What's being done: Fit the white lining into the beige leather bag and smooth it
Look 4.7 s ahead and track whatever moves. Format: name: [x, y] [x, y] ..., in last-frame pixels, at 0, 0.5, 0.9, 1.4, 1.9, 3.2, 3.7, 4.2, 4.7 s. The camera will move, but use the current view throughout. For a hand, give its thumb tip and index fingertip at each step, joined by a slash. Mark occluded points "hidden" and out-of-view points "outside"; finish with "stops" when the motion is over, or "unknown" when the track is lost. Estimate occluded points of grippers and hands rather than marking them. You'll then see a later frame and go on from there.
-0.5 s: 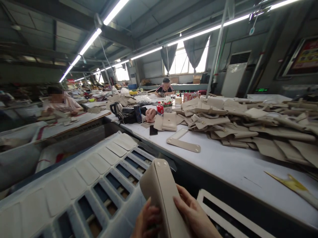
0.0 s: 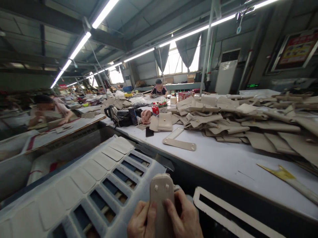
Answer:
beige leather bag with studded base: [162, 206] [165, 210] [168, 218] [168, 219] [165, 215] [173, 223] [170, 222] [168, 220] [166, 218]
right hand: [168, 199]/[169, 204] [175, 200]/[173, 211] [174, 211]/[173, 204] [175, 205]/[172, 184] [173, 210]/[172, 222] [184, 225]/[184, 218] [176, 236]/[179, 221] [174, 228]/[177, 226] [172, 198]/[175, 207]

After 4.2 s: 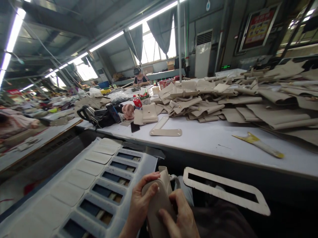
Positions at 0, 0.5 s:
left hand: [156, 184]/[158, 179] [153, 178]/[157, 175]
right hand: [166, 211]/[168, 209] [160, 186]/[165, 193]

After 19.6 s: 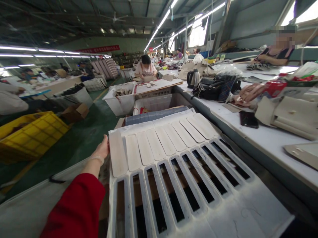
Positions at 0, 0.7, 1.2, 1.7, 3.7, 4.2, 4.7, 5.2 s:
white oblong lining panel: [118, 153] [156, 159] [228, 170] hidden hidden hidden hidden hidden

